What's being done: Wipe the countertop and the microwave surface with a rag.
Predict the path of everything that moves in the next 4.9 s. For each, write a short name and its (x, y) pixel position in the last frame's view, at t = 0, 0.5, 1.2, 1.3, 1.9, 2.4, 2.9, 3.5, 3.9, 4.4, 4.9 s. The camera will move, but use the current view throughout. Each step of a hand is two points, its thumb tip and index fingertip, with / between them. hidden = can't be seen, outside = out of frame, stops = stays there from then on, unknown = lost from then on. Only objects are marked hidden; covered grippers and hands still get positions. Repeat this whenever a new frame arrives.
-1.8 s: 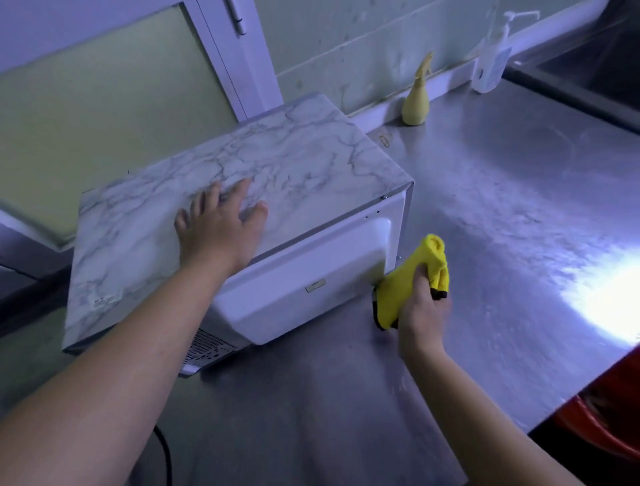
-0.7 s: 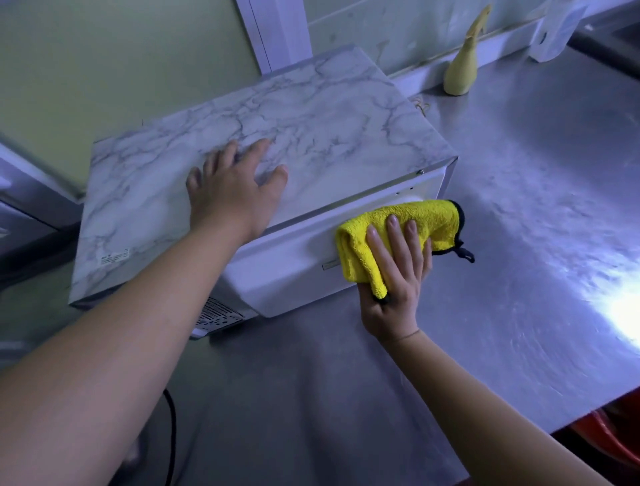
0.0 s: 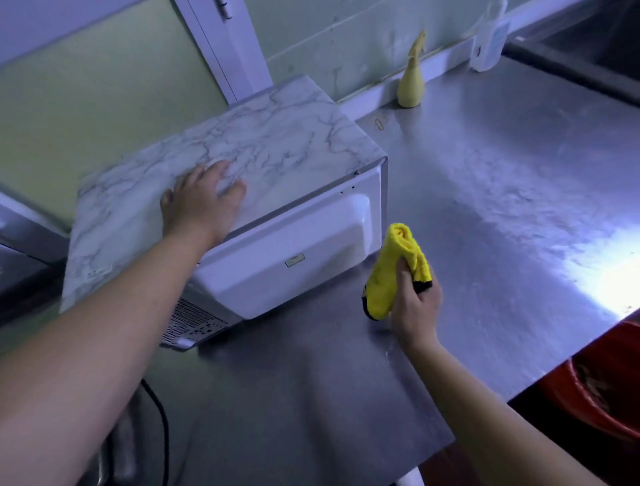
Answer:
yellow rag with black trim: (394, 271) (364, 270) (315, 262) (320, 282) (307, 242) (316, 310) (395, 266) (254, 337) (365, 236) (280, 273) (273, 298)
left hand: (240, 181)/(226, 163) (240, 180)/(225, 162) (239, 180)/(225, 161) (239, 180)/(225, 162) (240, 180)/(226, 161) (240, 179)/(227, 160) (239, 178)/(226, 161) (239, 181)/(226, 163) (222, 194)/(236, 190) (188, 213)/(199, 186) (188, 212)/(200, 187)
right hand: (400, 261)/(395, 250) (370, 254)/(360, 258) (292, 290)/(288, 244) (309, 314)/(289, 277) (267, 276)/(263, 230) (313, 346)/(288, 313) (397, 249)/(385, 252) (261, 320)/(234, 324) (313, 239)/(312, 221) (199, 303)/(214, 271) (222, 333)/(209, 307)

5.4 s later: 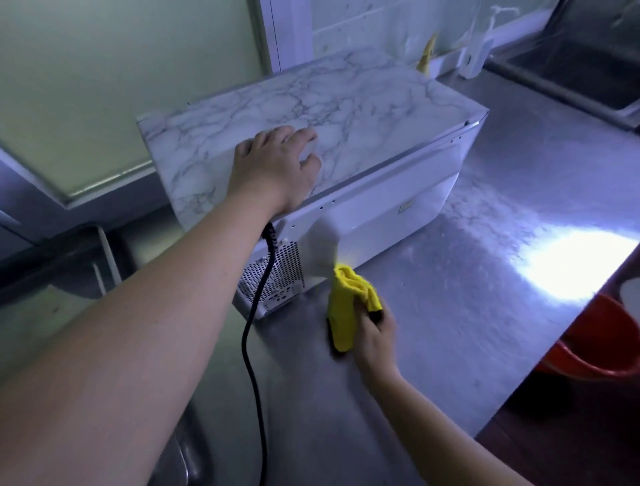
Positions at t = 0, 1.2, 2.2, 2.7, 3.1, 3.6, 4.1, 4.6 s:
yellow rag with black trim: (350, 304) (446, 310) (469, 266) (469, 266) (469, 266) (469, 266) (465, 251) (437, 259)
microwave with marble-patterned top: (315, 168) (315, 168) (309, 173) (310, 178) (332, 207) (336, 238) (343, 235) (343, 235)
left hand: (312, 151)/(311, 129) (313, 152)/(308, 130) (307, 149)/(265, 133) (309, 150)/(265, 135) (270, 164)/(249, 146) (235, 172)/(231, 145) (506, 257)/(432, 210) (512, 255)/(432, 210)
right hand: (353, 301)/(350, 283) (476, 288)/(472, 283) (368, 79)/(363, 64) (342, 60)/(344, 63) (411, 96)/(419, 89) (491, 172)/(501, 159) (526, 284)/(533, 269) (492, 253)/(501, 246)

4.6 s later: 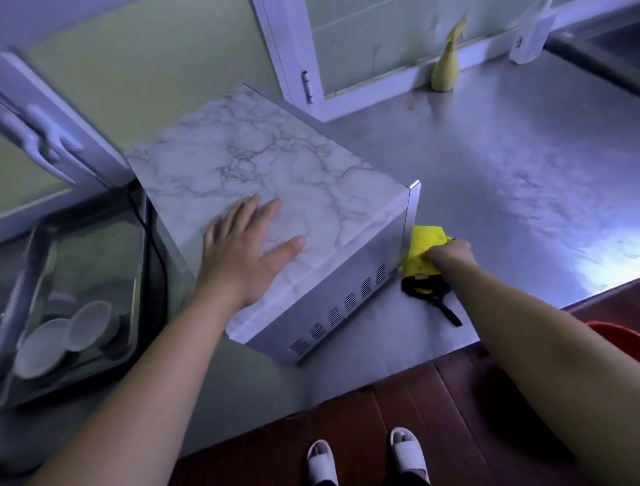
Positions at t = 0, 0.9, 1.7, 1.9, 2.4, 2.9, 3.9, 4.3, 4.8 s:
yellow rag with black trim: (425, 259) (406, 187) (274, 333) (280, 374) (407, 194) (420, 222) (404, 211) (412, 260) (298, 361)
left hand: (298, 240)/(278, 198) (300, 240)/(277, 199) (280, 229)/(275, 200) (279, 229)/(274, 200) (282, 229)/(275, 197) (289, 229)/(289, 194) (292, 230)/(297, 195) (294, 228)/(300, 191) (294, 224)/(299, 192)
right hand: (428, 255)/(448, 252) (409, 216)/(411, 214) (277, 380)/(266, 330) (282, 398)/(258, 365) (402, 214)/(414, 177) (392, 208)/(432, 194) (367, 197)/(387, 173) (401, 241)/(398, 239) (302, 341)/(323, 328)

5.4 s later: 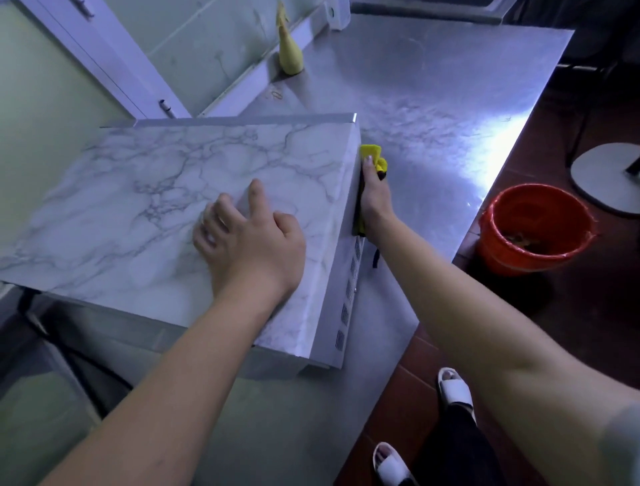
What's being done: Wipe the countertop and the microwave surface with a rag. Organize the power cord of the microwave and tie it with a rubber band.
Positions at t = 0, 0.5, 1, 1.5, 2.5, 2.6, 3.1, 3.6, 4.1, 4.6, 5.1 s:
yellow rag with black trim: (368, 180) (344, 348) (359, 121) (316, 362) (441, 205) (434, 191) (424, 178) stops
black power cord: (80, 356) (80, 356) (80, 356) (80, 356) (80, 356) (80, 356) (80, 356) (80, 356) outside (210, 456) (173, 412)
left hand: (271, 215)/(251, 184) (268, 214)/(250, 183) (272, 216)/(253, 186) (271, 214)/(250, 185) (273, 217)/(256, 188) (275, 212)/(257, 187) (235, 224)/(239, 198) outside outside outside (199, 443)/(209, 409)
right hand: (359, 160)/(350, 164) (345, 328)/(343, 301) (354, 93)/(343, 107) (295, 361)/(324, 303) (429, 176)/(432, 180) (428, 161)/(427, 166) (296, 97)/(286, 104) outside outside (128, 430)/(121, 445) (239, 218)/(224, 221)

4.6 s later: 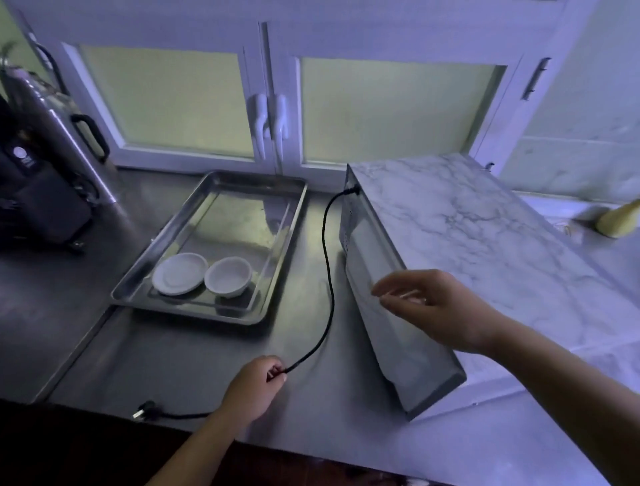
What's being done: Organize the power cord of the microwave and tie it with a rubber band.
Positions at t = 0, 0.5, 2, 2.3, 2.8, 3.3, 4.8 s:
microwave with marble-patterned top: (480, 276) (480, 276) (456, 276) (418, 278) (399, 258) (410, 283) (461, 239)
black power cord: (318, 346) (373, 310) (439, 257) (368, 242) (312, 191) (340, 168) (401, 190)
left hand: (284, 375)/(286, 374) (339, 336)/(366, 331) (412, 298)/(409, 281) (343, 263)/(347, 258) (293, 199)/(298, 202) (318, 169)/(325, 169) (402, 264)/(394, 219)
right hand: (381, 298)/(372, 299) (515, 283)/(502, 274) (433, 163)/(439, 161) (447, 166)/(459, 161) (485, 182)/(502, 183) (561, 264)/(579, 264) (571, 268)/(567, 253)

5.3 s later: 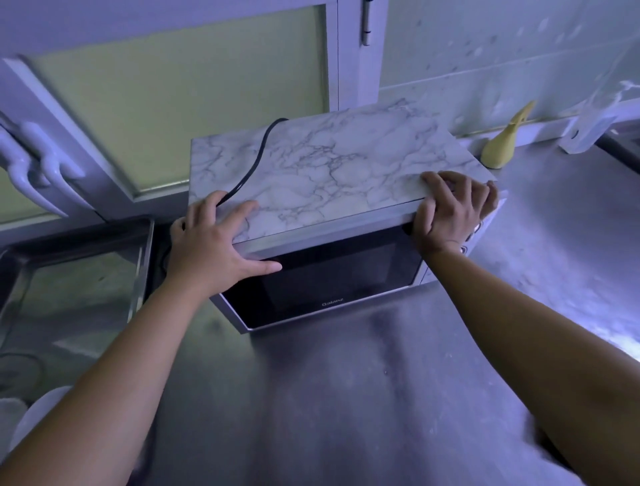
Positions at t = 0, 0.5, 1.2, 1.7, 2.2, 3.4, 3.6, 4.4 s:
yellow rag with black trim: (585, 437) (585, 437) (585, 437) (598, 420) (616, 427) (442, 467) (443, 465) (448, 459)
microwave with marble-patterned top: (335, 205) (324, 225) stops
black power cord: (240, 185) (216, 184) stops
left hand: (279, 266)/(255, 206) (276, 269)/(247, 204) outside/(404, 452) outside/(407, 472) outside (395, 446)/(391, 432) (400, 439)/(395, 430) (429, 381)/(426, 378)
right hand: (434, 200)/(428, 180) (426, 243)/(429, 210) outside (600, 420)/(613, 407) (578, 398)/(571, 387) (492, 441)/(497, 443) (497, 450)/(499, 448) (499, 430)/(492, 425)

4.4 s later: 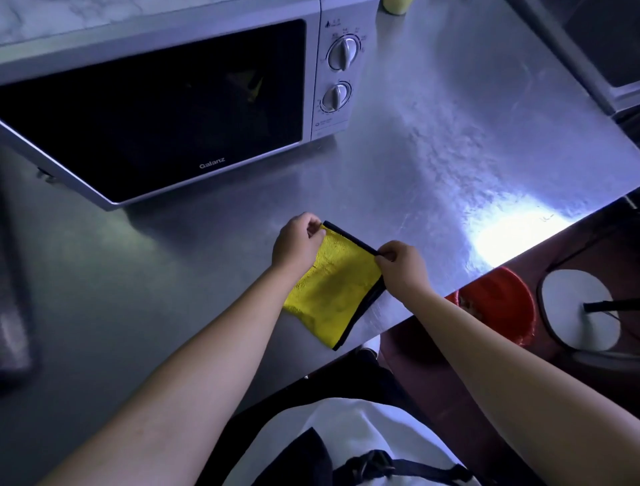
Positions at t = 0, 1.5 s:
yellow rag with black trim: (334, 285) (326, 302)
left hand: (321, 229)/(320, 228) (302, 321)/(278, 295)
right hand: (381, 258)/(376, 256) (353, 271)/(355, 264)

